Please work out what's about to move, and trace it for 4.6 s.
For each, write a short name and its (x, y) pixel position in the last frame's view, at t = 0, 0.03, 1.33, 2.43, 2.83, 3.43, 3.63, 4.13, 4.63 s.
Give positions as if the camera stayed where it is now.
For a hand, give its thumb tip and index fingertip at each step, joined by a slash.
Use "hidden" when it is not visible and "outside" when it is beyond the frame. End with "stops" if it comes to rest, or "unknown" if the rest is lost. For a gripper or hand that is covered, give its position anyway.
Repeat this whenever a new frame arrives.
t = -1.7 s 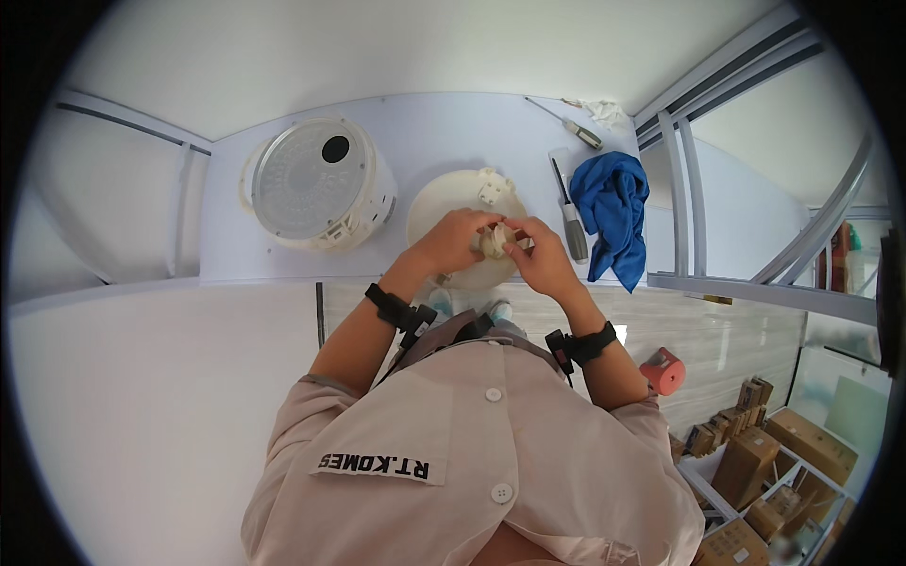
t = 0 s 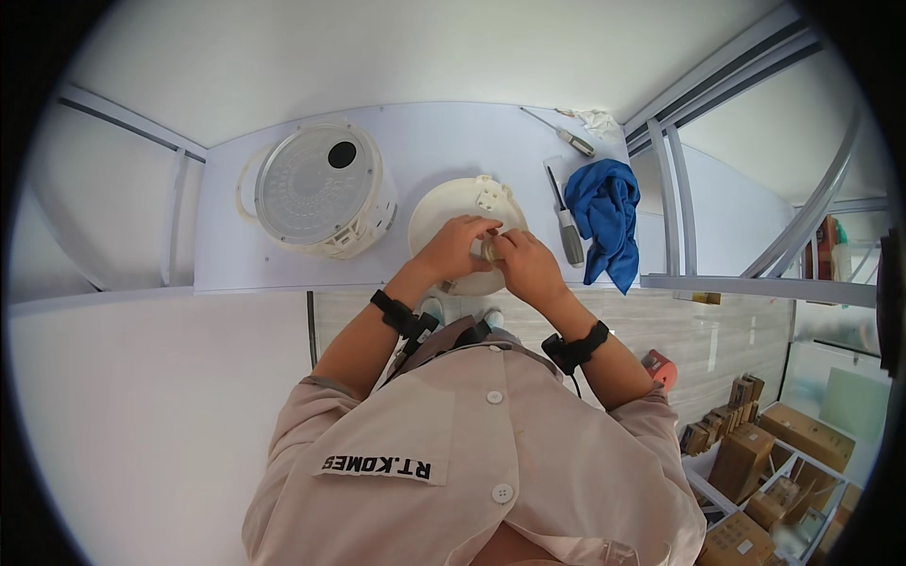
cream rice cooker lid: (466, 235) (466, 235) (465, 230) (473, 203) (485, 245) (478, 234) (464, 236) (350, 200) (327, 176)
left hand: (486, 269)/(500, 228) (487, 270)/(501, 228) (490, 290)/(503, 234) (406, 220)/(423, 182) (424, 228)/(441, 196) (423, 244)/(388, 189) (385, 241)/(363, 190) (261, 171)/(282, 148) (268, 132)/(297, 117)
right hand: (500, 262)/(494, 242) (500, 262)/(494, 241) (514, 247)/(517, 233) (568, 232)/(602, 196) (578, 220)/(574, 190) (574, 230)/(566, 196) (554, 244)/(555, 195) (386, 293)/(446, 190) (321, 258)/(397, 184)

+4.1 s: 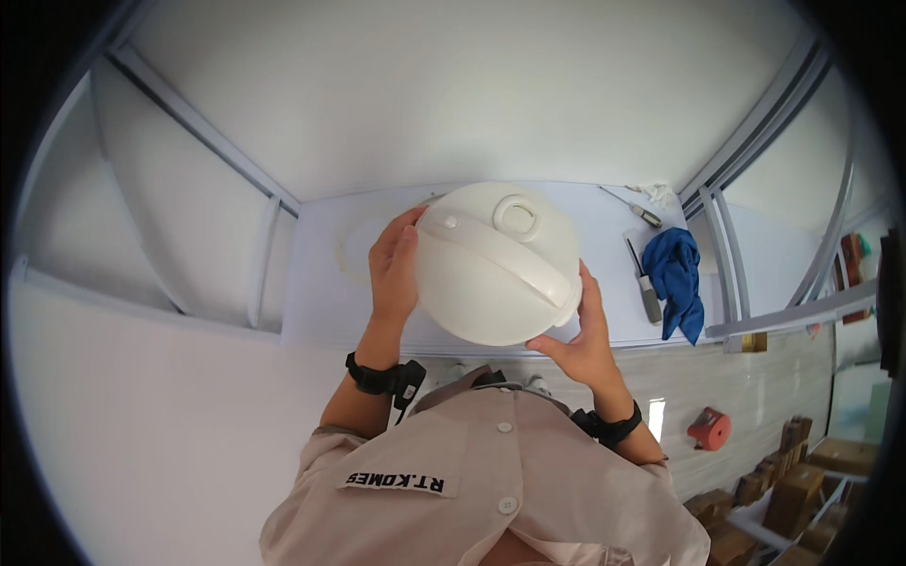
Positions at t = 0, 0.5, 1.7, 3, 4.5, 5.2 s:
cream rice cooker lid: (495, 263) (459, 241) (479, 244) (476, 250) (477, 247) (481, 245)
white rice cooker body: (451, 258) (451, 258) (451, 258) (476, 278) (471, 271) (470, 271)
left hand: (411, 226)/(425, 209) (394, 193)/(418, 184) (428, 246)/(403, 221) (423, 236)/(405, 233) (410, 251)/(413, 227) (423, 249)/(431, 230)
right hand: (523, 347)/(573, 259) (458, 314)/(528, 252) (521, 294)/(541, 222) (535, 255)/(535, 228) (471, 245)/(492, 222) (439, 227)/(471, 237)

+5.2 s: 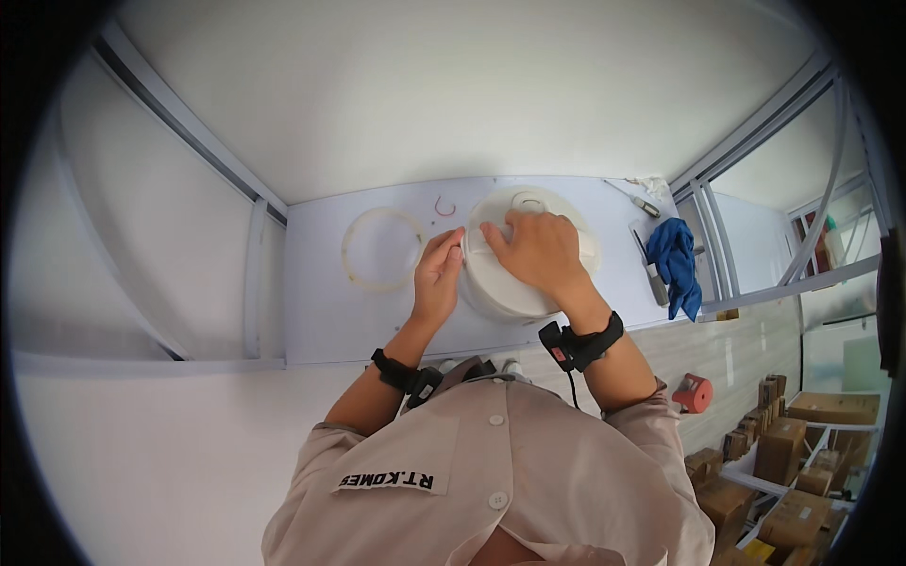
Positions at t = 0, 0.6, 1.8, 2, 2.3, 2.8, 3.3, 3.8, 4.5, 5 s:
left hand: (457, 251)/(461, 230) (464, 246)/(467, 233) (469, 255)/(470, 233) (471, 258)/(469, 231) (476, 265)/(471, 232) (474, 262)/(472, 233) (473, 252)/(469, 231) (480, 253)/(477, 232) stops
right hand: (486, 228)/(514, 237) (482, 235)/(518, 240) (496, 231)/(522, 238) (503, 224)/(526, 234) (535, 205)/(546, 227) (504, 217)/(532, 229) (487, 229)/(521, 230) (496, 230)/(529, 238) stops

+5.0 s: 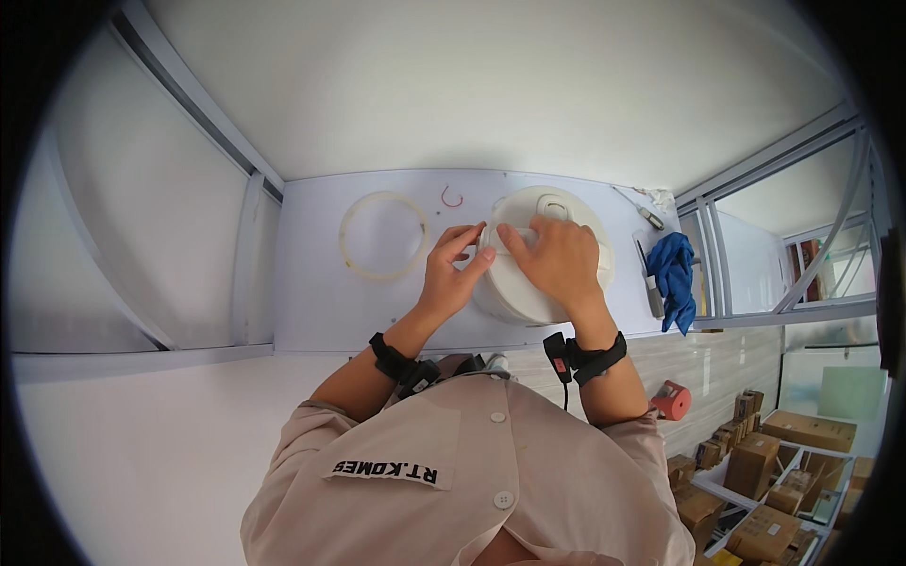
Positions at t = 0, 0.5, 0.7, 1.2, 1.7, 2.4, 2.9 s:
left hand: (489, 250)/(484, 227) (486, 237)/(484, 226) (486, 236)/(485, 225) (488, 238)/(486, 224) (482, 244)/(488, 226) (490, 254)/(489, 230) (501, 268)/(498, 234)
right hand: (501, 231)/(535, 247) (500, 232)/(536, 248) (499, 230)/(535, 247) (509, 228)/(532, 246) (521, 226)/(538, 247) (540, 217)/(555, 240) (531, 220)/(553, 239)

